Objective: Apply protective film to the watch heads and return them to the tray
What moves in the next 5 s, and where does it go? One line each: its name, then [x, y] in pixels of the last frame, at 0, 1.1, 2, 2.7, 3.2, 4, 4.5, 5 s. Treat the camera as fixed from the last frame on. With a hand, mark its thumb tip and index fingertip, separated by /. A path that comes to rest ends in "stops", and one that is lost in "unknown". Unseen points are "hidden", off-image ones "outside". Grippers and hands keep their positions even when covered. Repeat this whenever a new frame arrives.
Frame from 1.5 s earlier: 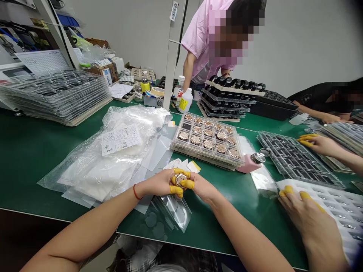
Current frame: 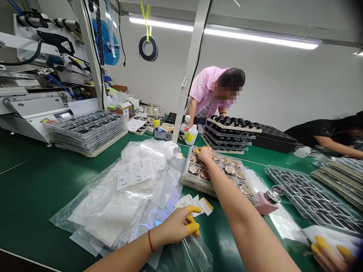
rose-gold watch head: [197, 150] [200, 216] [198, 213] [197, 208] [193, 206] [200, 217] [197, 214] [196, 213]
small white wiping cloth: [196, 204] hidden [197, 221] [202, 217] [200, 226] stops
left hand: [198, 229]/[202, 212] [209, 230]/[204, 207] [204, 227]/[201, 208] [200, 219]/[198, 199] [200, 218]/[194, 198] [204, 229]/[203, 208] [205, 226]/[199, 205] [205, 226]/[202, 204]
right hand: [197, 150]/[198, 152] [199, 208]/[196, 203] [198, 221]/[195, 222] [202, 214]/[199, 217] [211, 209]/[212, 213] [205, 216]/[206, 220] [206, 210]/[209, 208] [205, 216]/[202, 218]

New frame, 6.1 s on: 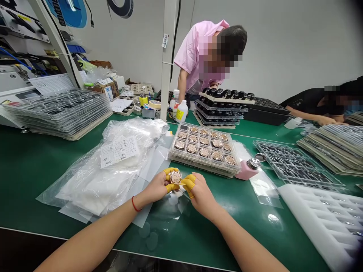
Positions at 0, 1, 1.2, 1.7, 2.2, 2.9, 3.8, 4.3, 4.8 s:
rose-gold watch head: [176, 178] [184, 127] stops
rose-gold watch head: [194, 130] [194, 130] [194, 130] [194, 130] [176, 182] [179, 185] [174, 174] [175, 176] [181, 184]
small white card with yellow edge: [183, 184] [192, 176] stops
small white wiping cloth: [178, 192] [178, 192] [178, 192] [178, 192] [181, 186] [186, 178] [183, 182] [187, 173] [187, 173]
left hand: [182, 186]/[180, 170] [178, 185]/[178, 172] [177, 185]/[177, 171] [177, 186]/[179, 172] [184, 192]/[183, 173] [186, 194]/[186, 180] [179, 182]/[175, 166] [179, 185]/[179, 170] [185, 193]/[185, 177]
right hand: [189, 186]/[181, 186] [188, 123]/[186, 122] [195, 126]/[197, 127] [192, 127]/[194, 127] [180, 175]/[179, 169] [184, 184]/[179, 185] [185, 184]/[183, 177] [190, 188]/[189, 189] [189, 181]/[185, 184]

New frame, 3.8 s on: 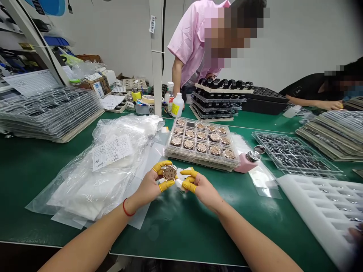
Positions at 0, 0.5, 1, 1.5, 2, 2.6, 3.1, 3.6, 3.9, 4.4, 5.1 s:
rose-gold watch head: [170, 173] [171, 175] [177, 183] [177, 185] [176, 182] [174, 179] [175, 184] [176, 184] [174, 180] [176, 185] [176, 183]
small white card with yellow edge: [190, 173] [190, 173] [190, 173] [190, 173] [190, 172] [194, 167] [181, 179] [181, 184] [178, 188] [179, 182] [183, 180]
small white wiping cloth: [179, 182] [181, 173] stops
left hand: [175, 181]/[171, 164] [176, 184]/[175, 168] [181, 192]/[182, 175] [182, 196]/[183, 178] [183, 192]/[180, 174] [180, 188]/[178, 170] [184, 192]/[185, 177] [184, 195]/[184, 178] [182, 190]/[180, 171] [184, 195]/[185, 182] [183, 193]/[184, 176]
right hand: [182, 183]/[179, 175] [187, 186]/[186, 187] [185, 180]/[181, 182] [181, 182]/[180, 185] [190, 174]/[195, 171] [193, 167]/[193, 168] [184, 180]/[181, 181] [187, 183]/[179, 182] [185, 187]/[177, 189] [182, 183]/[180, 185] [186, 177]/[183, 179]

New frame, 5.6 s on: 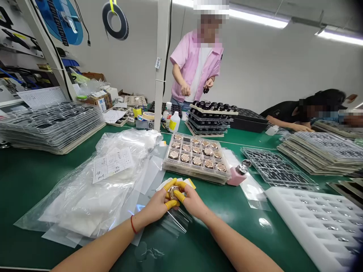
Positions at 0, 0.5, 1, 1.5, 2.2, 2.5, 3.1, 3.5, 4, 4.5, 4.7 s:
rose-gold watch head: [174, 193] [187, 137] stops
rose-gold watch head: [196, 141] [196, 140] [196, 140] [172, 195] [173, 197] [174, 194] [169, 186] [168, 185] [175, 194] stops
small white wiping cloth: [180, 184] [180, 184] [180, 184] [178, 187] [174, 192] [173, 198] [179, 189] [179, 180] stops
left hand: [181, 201]/[179, 181] [175, 194]/[174, 180] [176, 197]/[176, 182] [183, 207]/[183, 185] [182, 207]/[182, 194] [181, 205]/[183, 193] [176, 194]/[173, 179] [177, 192]/[172, 179] [180, 204]/[181, 186] stops
right hand: [174, 189]/[171, 187] [189, 134]/[188, 133] [195, 140]/[197, 140] [173, 192]/[172, 179] [177, 196]/[174, 198] [175, 199]/[172, 201] [176, 196]/[177, 196] [181, 193]/[182, 196] [178, 192]/[178, 195] stops

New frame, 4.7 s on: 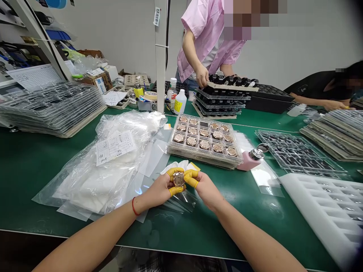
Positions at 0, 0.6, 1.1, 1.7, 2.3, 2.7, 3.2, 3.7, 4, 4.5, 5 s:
rose-gold watch head: [179, 179] [177, 176] [176, 175] [177, 177] [175, 172] [180, 176] [207, 119] [204, 124] stops
rose-gold watch head: [214, 126] [214, 126] [214, 126] [214, 126] [214, 126] [214, 126] [214, 126] [214, 126] [215, 126] [199, 137] [178, 177]
small white card with yellow edge: [193, 167] [193, 169] [186, 171] [182, 177] [186, 173] [196, 168] stops
left hand: [185, 189]/[185, 171] [184, 185]/[182, 168] [183, 184]/[181, 166] [186, 187]/[185, 169] [183, 181]/[180, 165] [186, 187]/[184, 170] [181, 180]/[180, 168] [181, 182]/[181, 168] [180, 179]/[178, 164] [180, 178]/[175, 160] [184, 186]/[181, 169]
right hand: [182, 177]/[182, 180] [193, 172]/[196, 170] [190, 174]/[186, 173] [189, 179]/[181, 176] [189, 175]/[185, 172] [183, 175]/[181, 162] [209, 116]/[207, 115] [221, 135]/[221, 135] [215, 124]/[217, 124] [191, 139]/[195, 131] [187, 167]/[185, 166]

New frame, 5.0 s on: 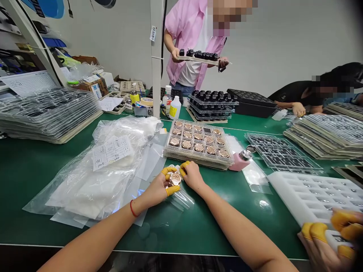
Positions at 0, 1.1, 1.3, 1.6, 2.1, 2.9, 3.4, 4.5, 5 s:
rose-gold watch head: [175, 178] [161, 163] [160, 163] [162, 163] [165, 167] [171, 170] [175, 177] [181, 184] [180, 183]
clear protective film sheet: [180, 200] [172, 196] [176, 221] [181, 161] [170, 222] [177, 196] stops
left hand: [181, 188]/[177, 172] [167, 167]/[164, 157] [167, 165]/[165, 157] [169, 168]/[164, 158] [172, 170]/[168, 161] [175, 178]/[170, 164] [178, 185]/[176, 170] [184, 195]/[185, 179] [183, 192]/[182, 176]
right hand: [183, 170]/[181, 169] [181, 181]/[175, 175] [177, 210]/[168, 208] [193, 176]/[187, 171] [189, 219]/[180, 218] [187, 186]/[186, 170] [188, 183]/[186, 185] [183, 183]/[183, 187] [191, 173]/[194, 168]

